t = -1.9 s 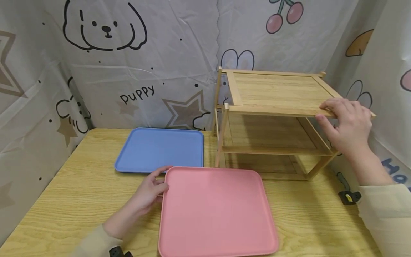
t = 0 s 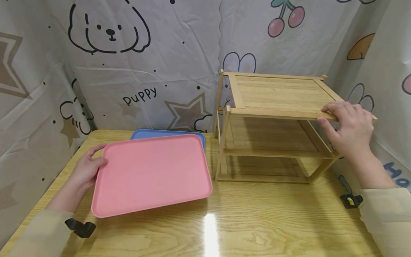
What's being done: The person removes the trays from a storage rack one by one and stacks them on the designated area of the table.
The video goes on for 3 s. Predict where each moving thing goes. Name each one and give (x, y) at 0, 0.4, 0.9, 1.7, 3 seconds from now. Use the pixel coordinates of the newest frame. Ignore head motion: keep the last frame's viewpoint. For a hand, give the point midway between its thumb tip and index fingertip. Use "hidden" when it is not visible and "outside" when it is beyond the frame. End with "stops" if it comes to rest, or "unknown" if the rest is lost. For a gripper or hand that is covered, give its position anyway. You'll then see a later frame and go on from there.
pink tray: (154, 173) (157, 164) (161, 161) (158, 153) hidden
left hand: (112, 151) (116, 146) (122, 145) (123, 145) unknown

